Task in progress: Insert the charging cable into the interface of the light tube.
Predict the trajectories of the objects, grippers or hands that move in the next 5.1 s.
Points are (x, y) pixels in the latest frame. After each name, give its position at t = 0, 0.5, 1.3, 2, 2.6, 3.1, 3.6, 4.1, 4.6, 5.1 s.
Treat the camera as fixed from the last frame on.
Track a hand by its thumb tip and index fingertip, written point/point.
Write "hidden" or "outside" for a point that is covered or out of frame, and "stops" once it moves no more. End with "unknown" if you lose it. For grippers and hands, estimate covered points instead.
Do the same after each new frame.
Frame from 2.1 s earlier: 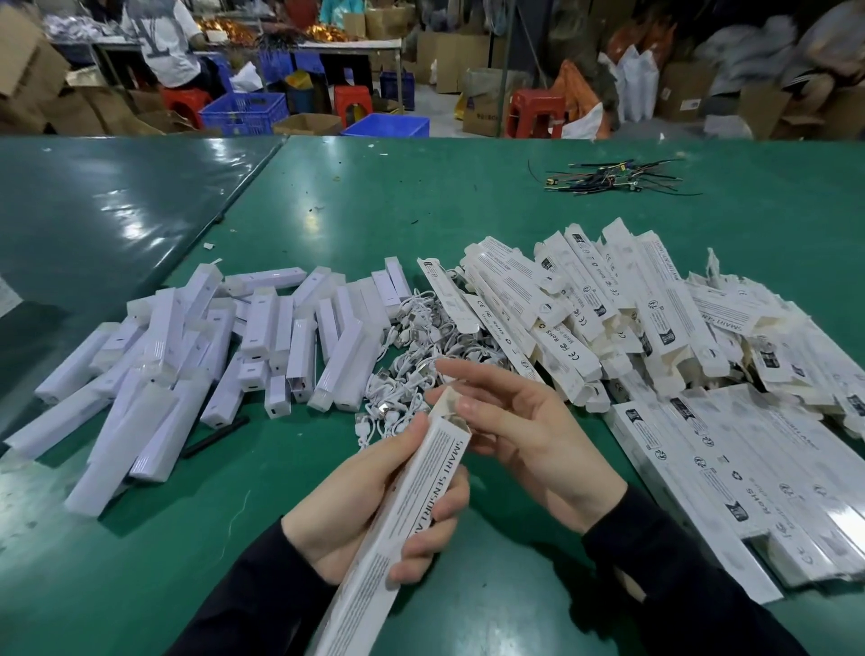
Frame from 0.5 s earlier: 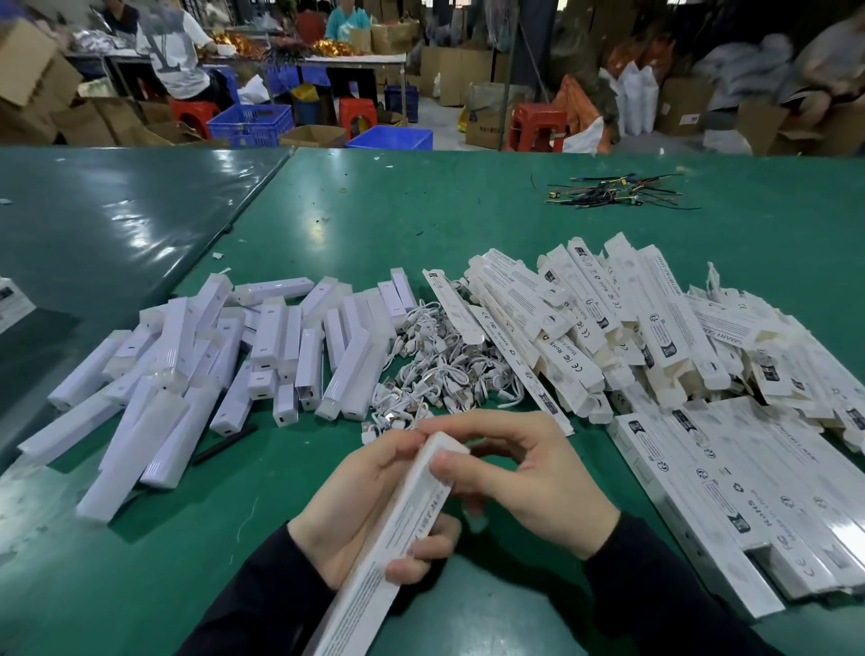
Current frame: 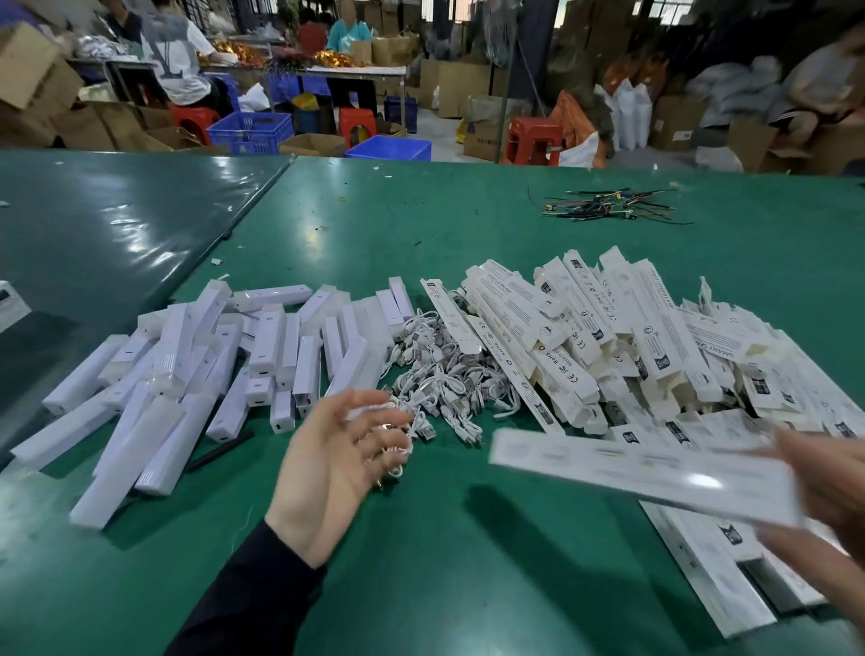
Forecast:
long white printed packaging box: (506, 529) (620, 506) (618, 499) stops
long white printed packaging box: (520, 308) (520, 308) (518, 327) (359, 393) (367, 435) (374, 446) (375, 442) (421, 506) (456, 521) (450, 518)
left hand: (358, 395)/(389, 400) (317, 389)/(330, 399) (342, 401)/(351, 413) (356, 385)/(388, 367) (358, 390)/(385, 373) (355, 384)/(386, 381) (360, 392)/(335, 339) (414, 439)/(415, 405) (472, 502)/(436, 426) (464, 488)/(434, 418)

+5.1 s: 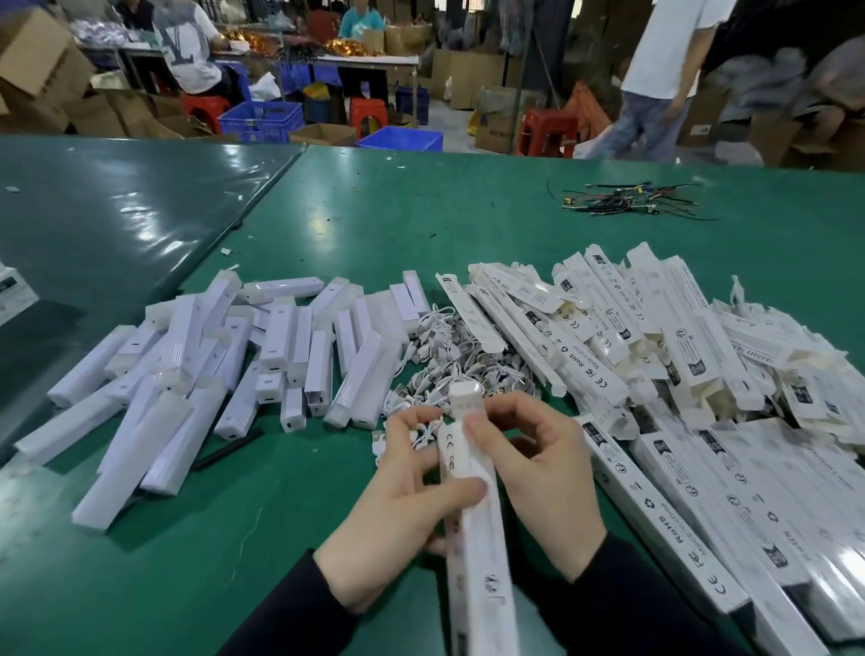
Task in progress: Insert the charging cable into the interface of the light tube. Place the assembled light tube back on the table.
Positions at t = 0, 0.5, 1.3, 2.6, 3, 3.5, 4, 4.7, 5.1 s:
long white printed packaging box: (478, 534) (443, 519) (444, 537) (428, 542) (422, 541) (413, 543) (428, 515) (325, 384) (355, 452)
left hand: (487, 497)/(453, 419) (499, 509)/(479, 426) (486, 521)/(481, 446) (495, 486)/(492, 464) (489, 487)/(476, 472) (480, 485)/(481, 465) (458, 458)/(489, 432) (385, 383)/(366, 381) (336, 369)/(388, 400)
right hand: (465, 417)/(468, 422) (465, 408)/(474, 418) (470, 416)/(460, 411) (479, 409)/(471, 413) (470, 425)/(452, 420) (467, 423)/(445, 429) (462, 417)/(446, 414) (332, 412)/(325, 409) (387, 423)/(358, 376)

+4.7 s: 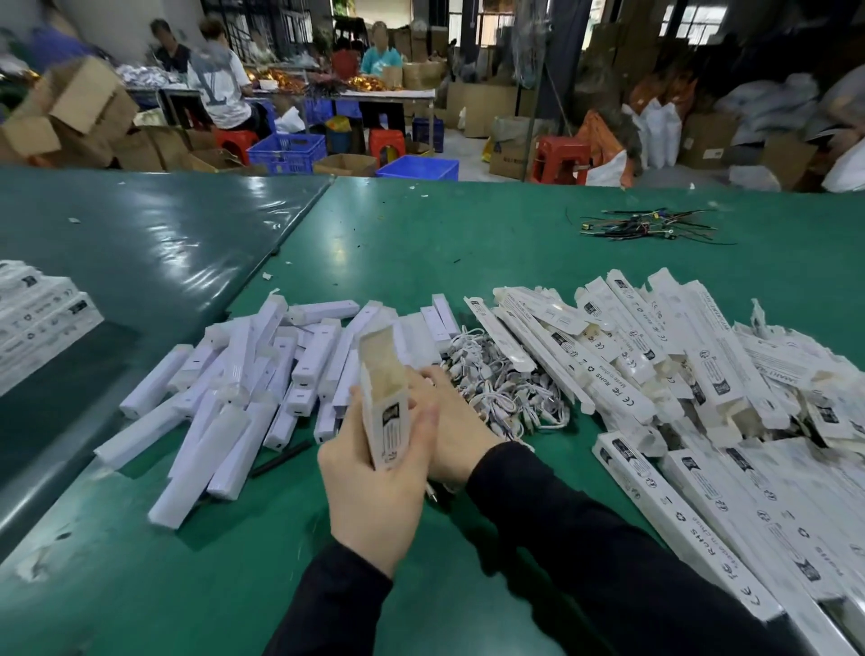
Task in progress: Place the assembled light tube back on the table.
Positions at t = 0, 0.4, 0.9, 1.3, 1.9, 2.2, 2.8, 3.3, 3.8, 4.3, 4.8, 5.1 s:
long white printed packaging box: (384, 399) (404, 463) (399, 461) (410, 476) (438, 508) (453, 531) (450, 533) (453, 538) (447, 542) (423, 506) (425, 508) (436, 514)
short white light tube: hidden hidden hidden (502, 396) (603, 395) (603, 375) (569, 390) (534, 407) hidden hidden hidden hidden
coiled white charging cable: hidden hidden hidden hidden hidden hidden hidden hidden hidden (552, 447) (490, 452) (497, 418)
left hand: (437, 398)/(419, 397) (387, 386)/(433, 415) (401, 385)/(430, 400) (426, 402)/(450, 422) (475, 439)/(500, 464) (486, 439)/(526, 491) (493, 445)/(517, 494) (499, 446)/(522, 492) (504, 438)/(521, 482) (449, 414)/(473, 437) (485, 451)/(473, 440) (489, 444)/(487, 455)
right hand: (376, 426)/(369, 424) (424, 439)/(396, 394) (439, 391)/(419, 379) (510, 404)/(526, 369) (599, 347)/(562, 352) (607, 345)/(560, 345) (549, 383)/(558, 355) (533, 403)/(534, 365) (526, 384)/(487, 410) (532, 458)/(533, 441) (495, 465)/(486, 445) (504, 423)/(503, 408)

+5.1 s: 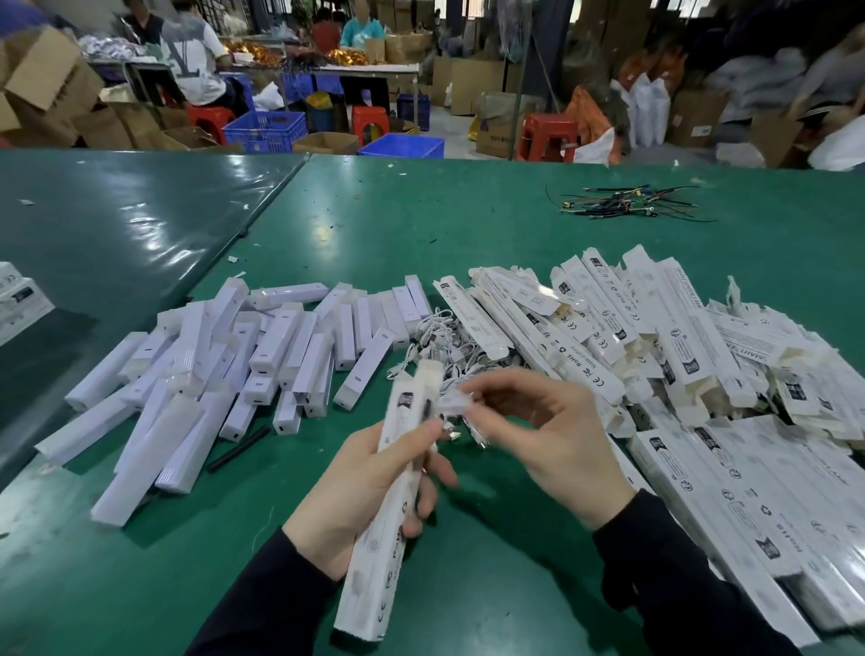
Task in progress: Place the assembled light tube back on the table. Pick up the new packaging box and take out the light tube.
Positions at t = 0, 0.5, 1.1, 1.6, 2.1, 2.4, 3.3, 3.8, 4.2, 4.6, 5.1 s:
long white printed packaging box: (392, 503) (404, 548) (410, 561) (406, 556) (411, 561) (407, 551) (399, 544) (398, 542) (390, 541) (390, 543) (396, 547)
coiled white charging cable: (456, 403) (491, 430) (503, 456) (493, 438) (502, 457) (497, 424) (479, 412) (480, 399) (480, 419) (469, 428) (474, 430)
left hand: (445, 431)/(449, 440) (476, 450)/(498, 511) (483, 473)/(499, 526) (476, 461)/(511, 517) (478, 464)/(496, 526) (472, 454)/(500, 507) (458, 443)/(487, 493) (455, 438)/(483, 491) (450, 437)/(482, 487) (455, 436)/(482, 485) (462, 448)/(481, 491)
right hand: (463, 408)/(460, 392) (494, 434)/(484, 417) (501, 456)/(490, 442) (500, 431)/(496, 419) (497, 456)/(491, 436) (511, 411)/(499, 398) (493, 391)/(486, 398) (496, 386)/(487, 380) (491, 412)/(484, 410) (473, 425)/(466, 413) (466, 433)/(466, 404)

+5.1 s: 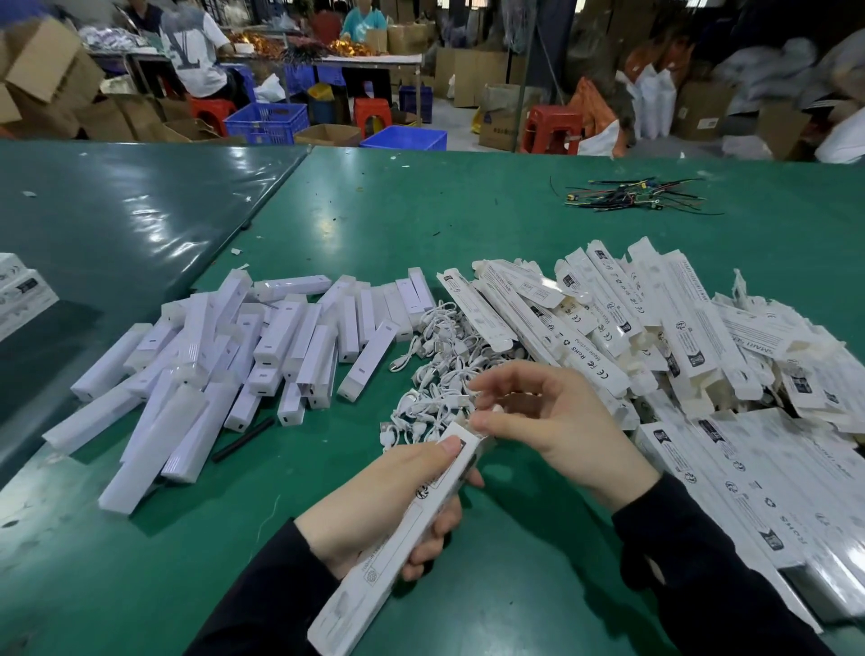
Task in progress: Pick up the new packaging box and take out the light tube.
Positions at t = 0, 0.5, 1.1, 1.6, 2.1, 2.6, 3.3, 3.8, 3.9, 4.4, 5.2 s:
long white printed packaging box: (399, 538) (400, 536) (393, 528) (381, 494) (391, 526) (397, 557) (385, 544) (399, 525) (399, 528) (402, 534) (406, 533)
coiled white charging cable: (477, 422) (477, 418) (474, 410) (439, 442) (471, 387) (489, 443) hidden hidden hidden hidden hidden
left hand: (465, 439)/(483, 483) (463, 433)/(483, 479) (467, 436)/(474, 461) (436, 431)/(431, 429) (463, 435)/(455, 467) (489, 511)/(470, 526) (485, 473)/(467, 482) (456, 430)/(455, 401) (450, 426)/(451, 409) (456, 428)/(451, 423) (465, 432)/(434, 407)
right hand: (470, 425)/(469, 396) (481, 423)/(487, 396) (486, 404)/(499, 395) (443, 443)/(453, 420) (496, 394)/(486, 371) (498, 448)/(484, 434) (465, 405)/(448, 418) (452, 411)/(444, 406) (451, 412)/(442, 412) (466, 387)/(444, 394) (447, 410)/(429, 419)

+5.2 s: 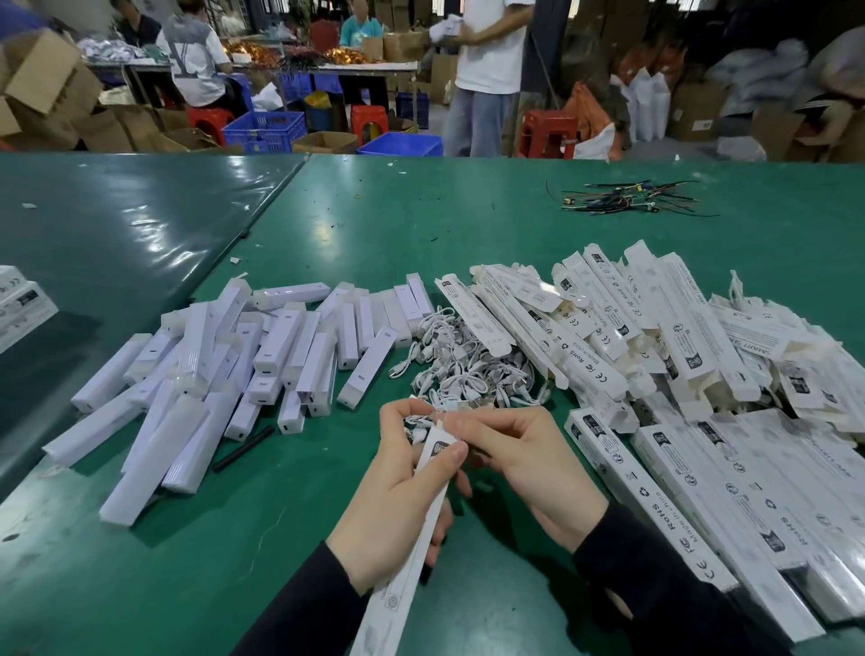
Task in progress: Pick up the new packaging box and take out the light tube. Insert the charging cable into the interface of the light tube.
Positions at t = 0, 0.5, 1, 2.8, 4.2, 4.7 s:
long white printed packaging box: (408, 541) (378, 484) (645, 450) (669, 455) stops
long white printed packaging box: (474, 315) (474, 315) (474, 315) (474, 315) (396, 456) (426, 489)
left hand: (465, 439)/(434, 413) (341, 384)/(358, 378) (368, 388)/(389, 384) (358, 378)/(366, 375) (366, 373)/(415, 356) (431, 411)/(472, 411)
right hand: (447, 417)/(429, 425) (369, 517)/(399, 402) (662, 493)/(661, 454) (583, 395)/(569, 368) (413, 484)/(382, 508) (464, 433)/(471, 378)

